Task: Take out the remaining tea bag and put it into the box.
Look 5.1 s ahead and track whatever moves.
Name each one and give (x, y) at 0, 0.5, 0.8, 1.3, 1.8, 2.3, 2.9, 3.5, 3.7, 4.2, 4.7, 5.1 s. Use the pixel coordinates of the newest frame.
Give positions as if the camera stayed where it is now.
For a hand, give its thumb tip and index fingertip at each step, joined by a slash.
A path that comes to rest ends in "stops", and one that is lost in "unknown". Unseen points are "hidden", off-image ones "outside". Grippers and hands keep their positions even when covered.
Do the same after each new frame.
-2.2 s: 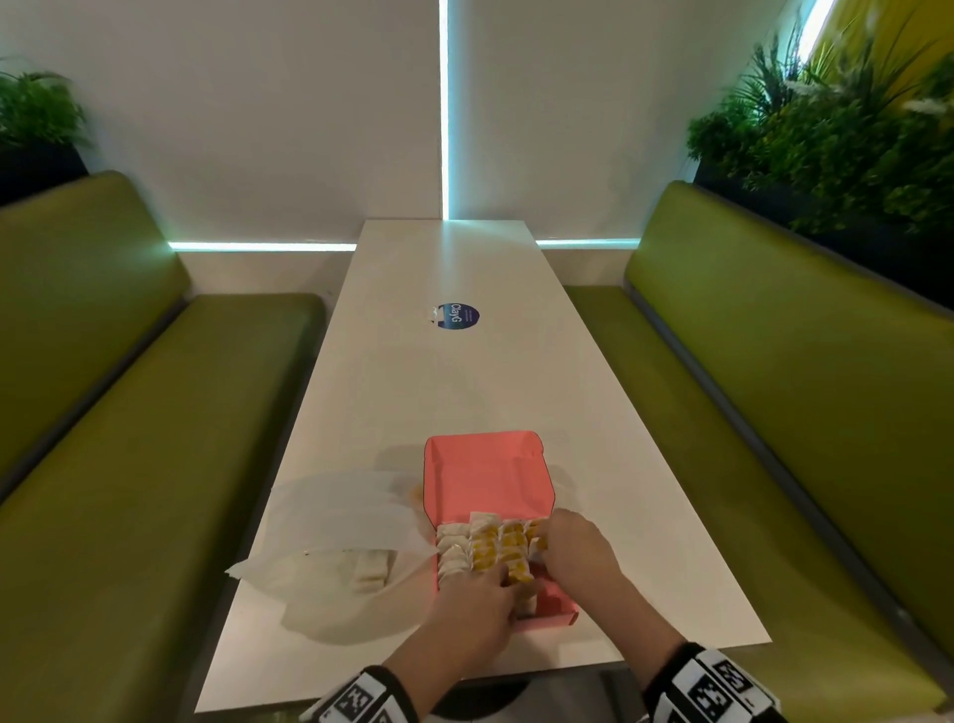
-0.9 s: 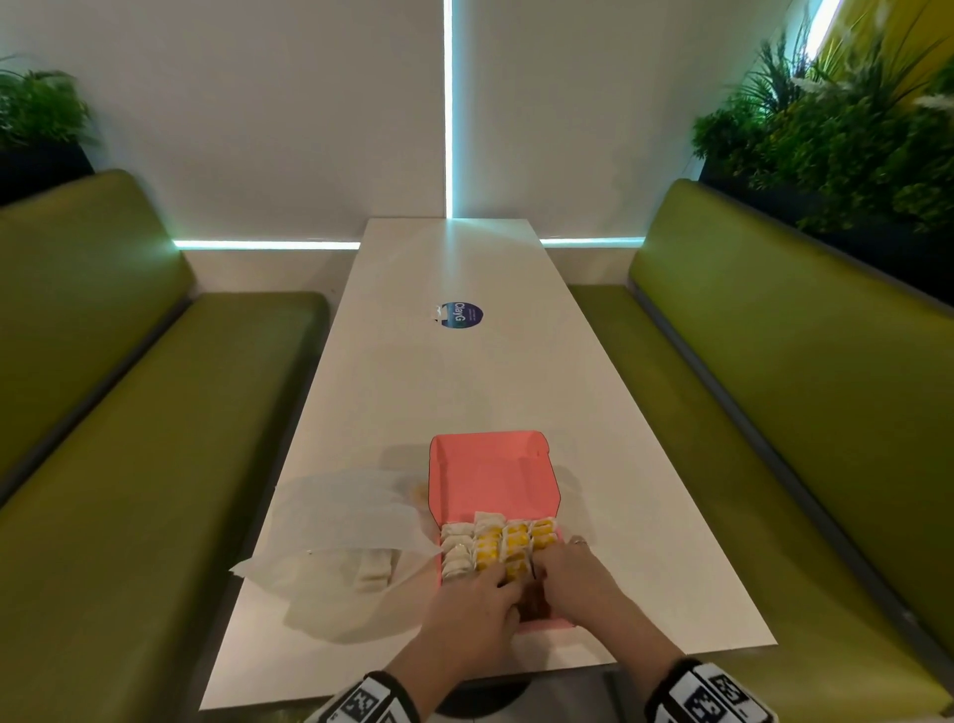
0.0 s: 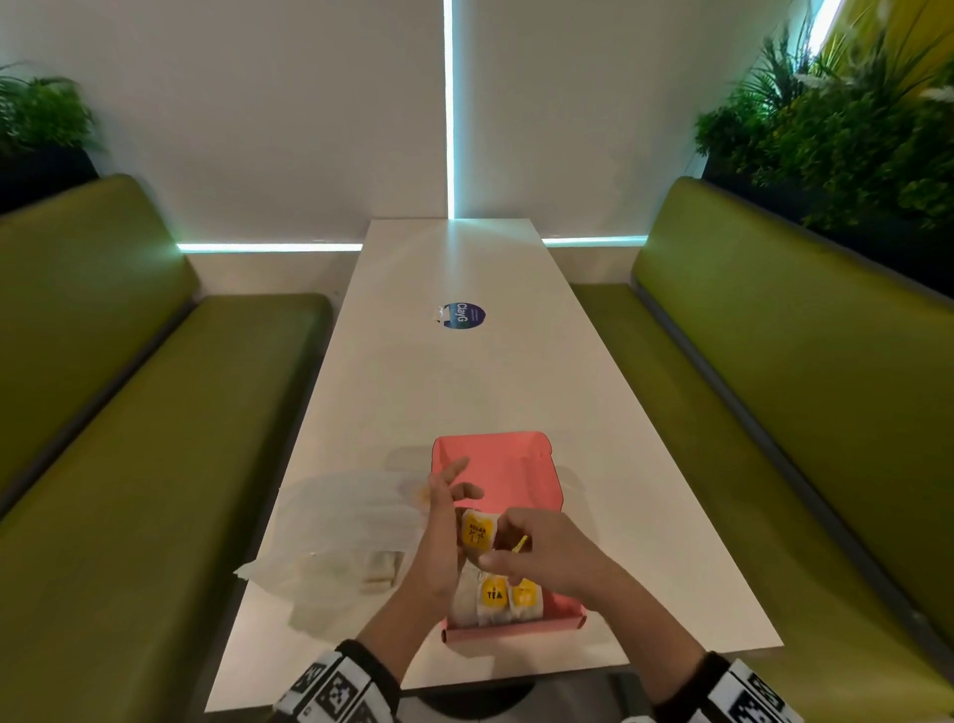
tea bag with yellow tag: (479, 534) (489, 531) (489, 525) (496, 529) (505, 526) (503, 511) (512, 502) (503, 520) (501, 513) (502, 481) (519, 461) (506, 472)
left hand: (432, 470)/(472, 455) (473, 499)/(479, 470) (481, 521)/(484, 523) (487, 527)/(485, 527) (498, 558)/(489, 558) (511, 576)/(510, 562) (516, 570)/(528, 546) (493, 546)/(505, 527) (476, 515)/(501, 527) (520, 536)/(522, 514) (516, 531)/(531, 491) (510, 506)/(503, 467)
right hand: (476, 554)/(489, 549) (495, 527)/(501, 534) (494, 525)/(495, 499) (499, 528)/(504, 522) (505, 518)/(514, 513) (505, 516)/(512, 513) (513, 497)/(509, 496) (500, 527)/(506, 523) (499, 517)/(495, 505) (502, 489)/(514, 493) (519, 466)/(522, 469) (508, 479)/(506, 474)

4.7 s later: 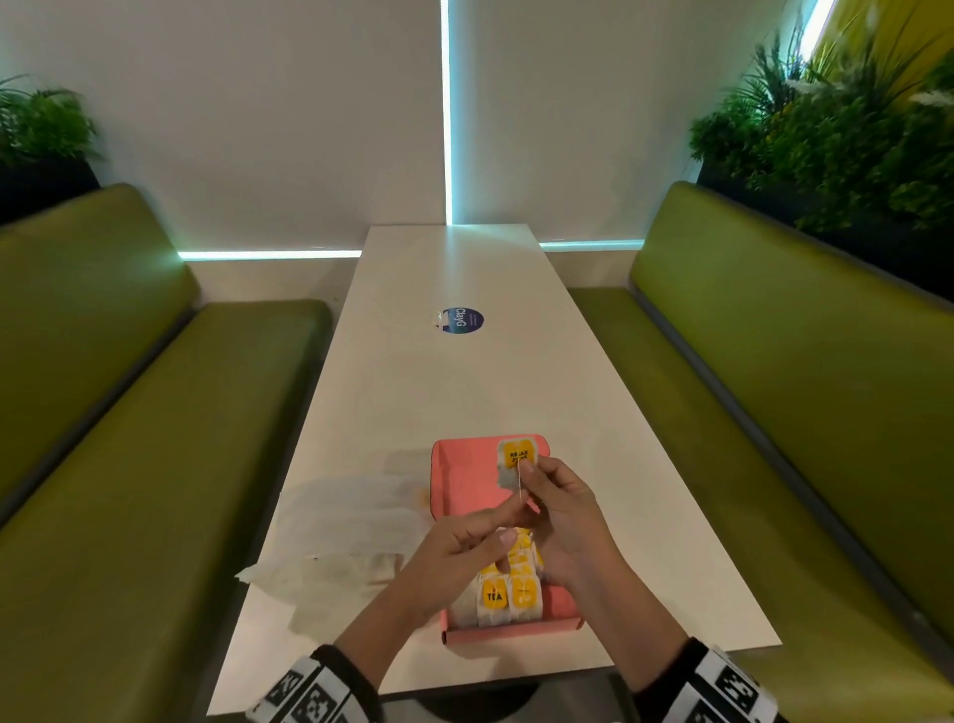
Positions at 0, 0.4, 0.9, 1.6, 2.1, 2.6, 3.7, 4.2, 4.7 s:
tea bag with yellow tag: (517, 462) (504, 473) (506, 495) (520, 521) (544, 558) stops
left hand: (515, 531)/(529, 492) (508, 506)/(501, 468) (516, 526)/(513, 502) (518, 537)/(515, 537) (497, 625)/(495, 588) (496, 621)/(504, 608) stops
right hand: (517, 468)/(520, 471) (506, 480)/(504, 476) (509, 497)/(512, 488) (514, 529)/(510, 517) (564, 561)/(546, 558) (555, 542)/(547, 551) (553, 573)/(545, 579) (553, 566)/(543, 570) (553, 613)/(547, 613)

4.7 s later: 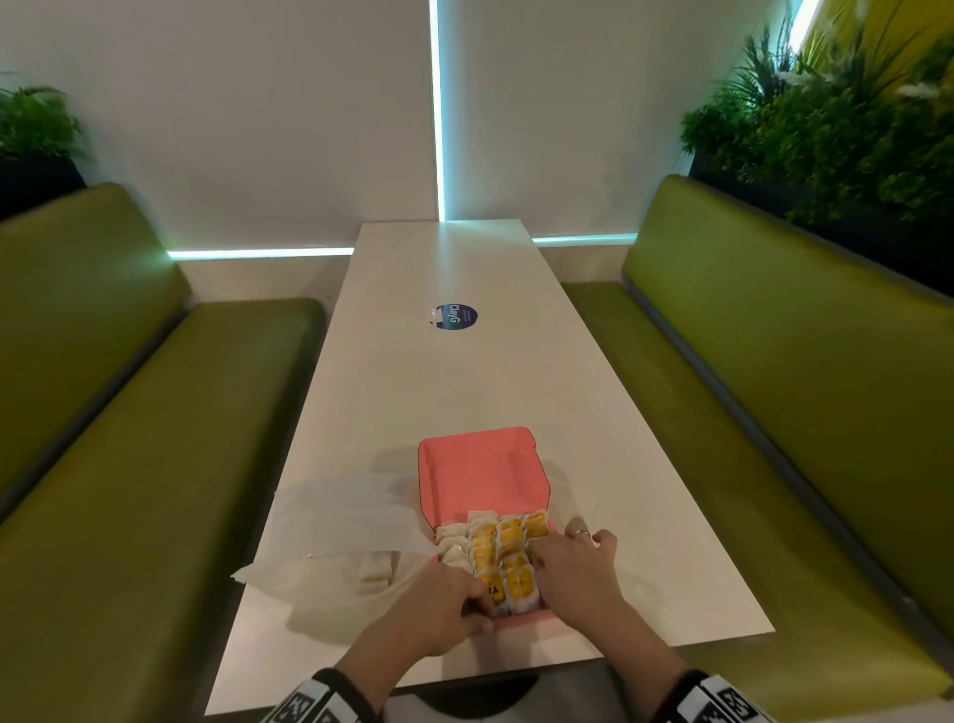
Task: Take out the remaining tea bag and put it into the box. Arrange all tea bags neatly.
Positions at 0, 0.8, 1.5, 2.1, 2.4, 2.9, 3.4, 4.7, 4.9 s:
white translucent plastic bag: (341, 544) (340, 536) (350, 533) (344, 550) (340, 544) (333, 540) (346, 540) (330, 508) (330, 508)
bunch of tea bags: hidden hidden hidden hidden hidden hidden (327, 542) (451, 550) (452, 558)
left hand: (495, 615)/(501, 601) (327, 560)/(329, 550) (311, 550)/(319, 501) (300, 572)/(316, 544) (286, 548)/(293, 526) (285, 561)/(277, 519) (310, 565)/(297, 536) (444, 470)/(464, 457) (455, 487)/(475, 491)
right hand: (550, 605)/(543, 606) (354, 574)/(343, 577) (365, 572)/(378, 508) (369, 553)/(371, 544) (388, 556)/(384, 552) (350, 566)/(362, 570) (338, 544)/(315, 541) (429, 535)/(427, 497) (434, 558)/(442, 472)

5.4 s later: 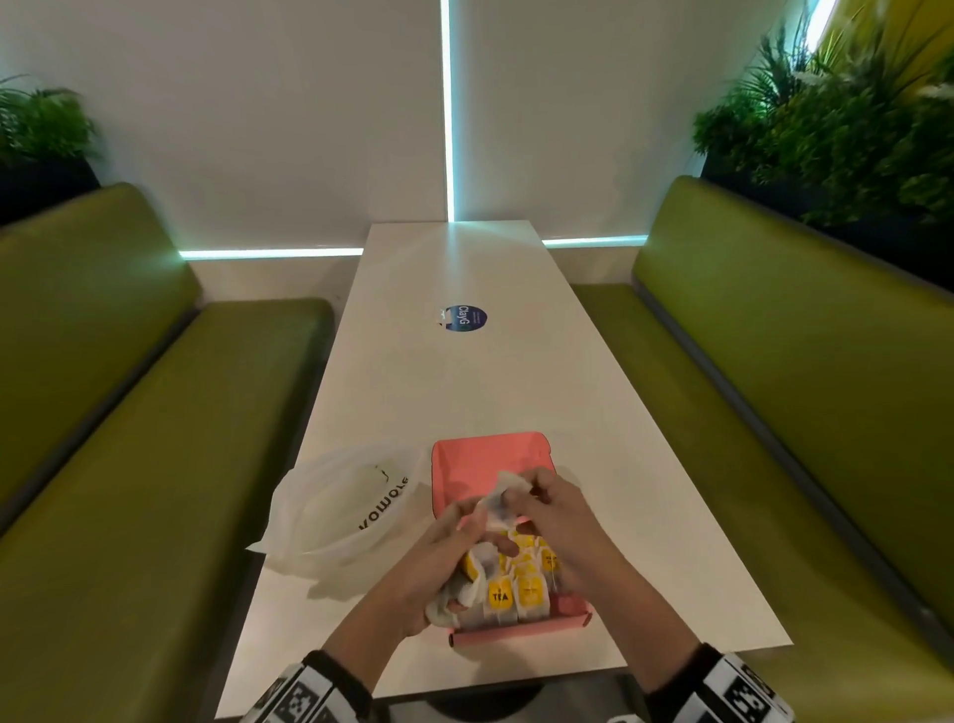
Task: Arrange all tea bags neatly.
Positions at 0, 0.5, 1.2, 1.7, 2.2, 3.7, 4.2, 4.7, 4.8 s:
tea bag with yellow tag: (504, 496) (505, 520) (514, 562) (489, 529) (485, 520) (486, 503) (519, 520) (563, 586) (560, 586)
bunch of tea bags: (459, 584) (453, 530) (438, 517) (444, 543) (450, 571) (467, 561) (473, 600) (451, 659) (450, 661)
left hand: (487, 503)/(500, 512) (494, 518)/(497, 512) (468, 496)/(482, 492) (495, 521)/(495, 516) (486, 516)/(488, 519) (473, 498)/(479, 512) (519, 533)/(511, 539) (504, 614)/(503, 597) (502, 613)/(499, 603)
right hand: (505, 497)/(504, 494) (505, 487)/(503, 490) (503, 544)/(512, 541) (486, 525)/(499, 522) (492, 522)/(497, 524) (487, 538)/(487, 517) (507, 546)/(508, 498) (575, 577)/(570, 582) (576, 581)/(577, 586)

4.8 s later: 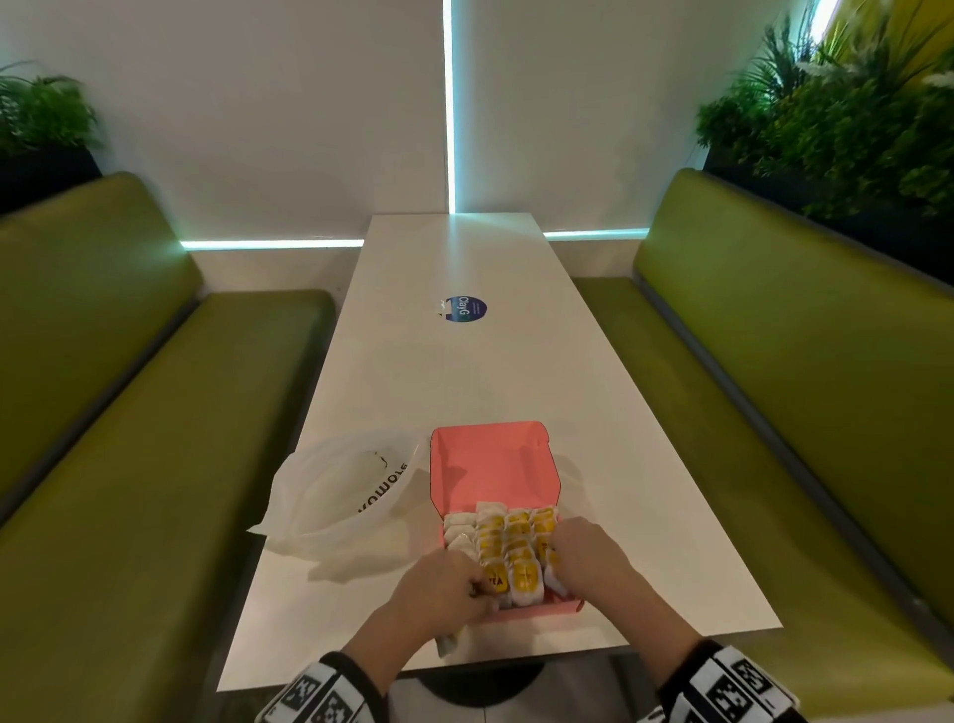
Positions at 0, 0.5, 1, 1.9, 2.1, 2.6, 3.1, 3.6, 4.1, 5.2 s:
bunch of tea bags: (446, 639) (444, 642) (445, 643) (445, 642) (450, 603) (443, 575) (450, 532) (442, 518) (444, 522) hidden
left hand: (497, 594)/(494, 584) (494, 595)/(483, 594) (495, 597)/(480, 599) (498, 594)/(487, 594) (480, 540)/(475, 579) (450, 480)/(477, 528) (490, 524)/(490, 530) (483, 512)/(479, 468) (490, 519)/(486, 517) (484, 507)/(485, 517)
right hand: (570, 563)/(571, 569) (553, 533)/(536, 521) (557, 566)/(549, 573) (549, 562)/(551, 569) (546, 531)/(547, 537) (481, 542)/(487, 535) (498, 527)/(505, 514) (498, 538)/(510, 524) (496, 522)/(506, 514) (498, 521)/(505, 514)

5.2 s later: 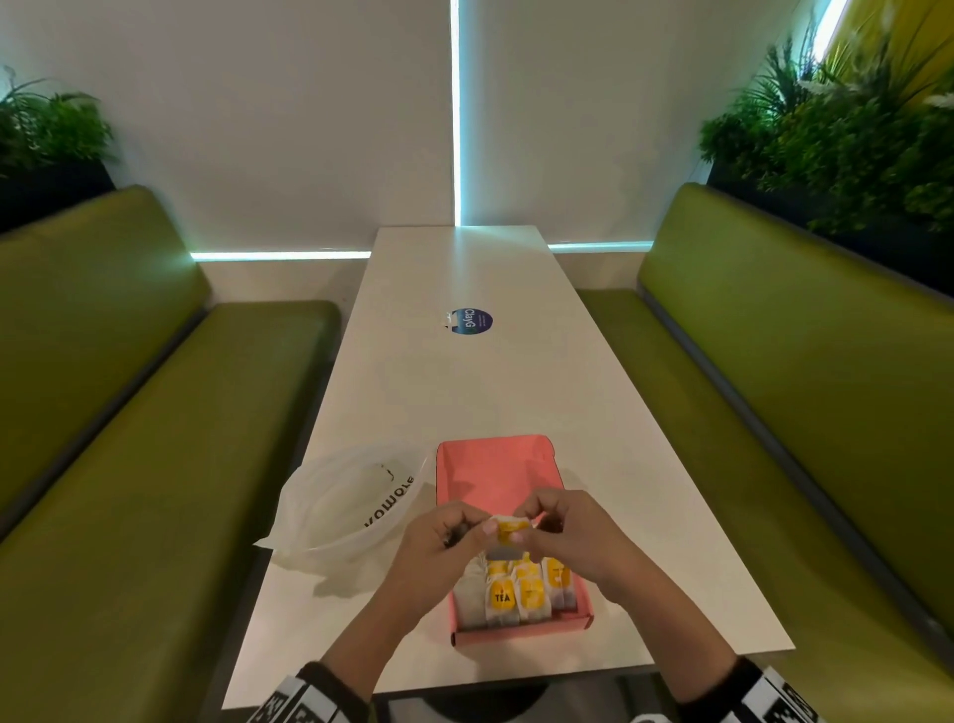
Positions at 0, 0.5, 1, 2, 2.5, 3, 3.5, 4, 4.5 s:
tea bag with yellow tag: (510, 537) (516, 551) (516, 537) (512, 546) (508, 540) (504, 554) (508, 567) (503, 571) (476, 546)
bunch of tea bags: hidden (443, 525) (455, 532) (446, 570) (444, 573) (433, 597) hidden hidden hidden
left hand: (493, 523)/(494, 533) (480, 504)/(486, 514) (487, 526)/(490, 520) (470, 487)/(490, 516) (473, 489)/(483, 537) (510, 549)/(505, 554) (501, 555)/(496, 556) (500, 571)/(501, 561) (477, 537)/(475, 540)
right hand: (507, 538)/(514, 531) (513, 544)/(514, 542) (513, 527)/(513, 530) (511, 535)/(488, 522) (512, 532)/(511, 526) (494, 553)/(487, 507) (519, 554)/(519, 553) (506, 549)/(498, 544) (509, 553)/(502, 553)

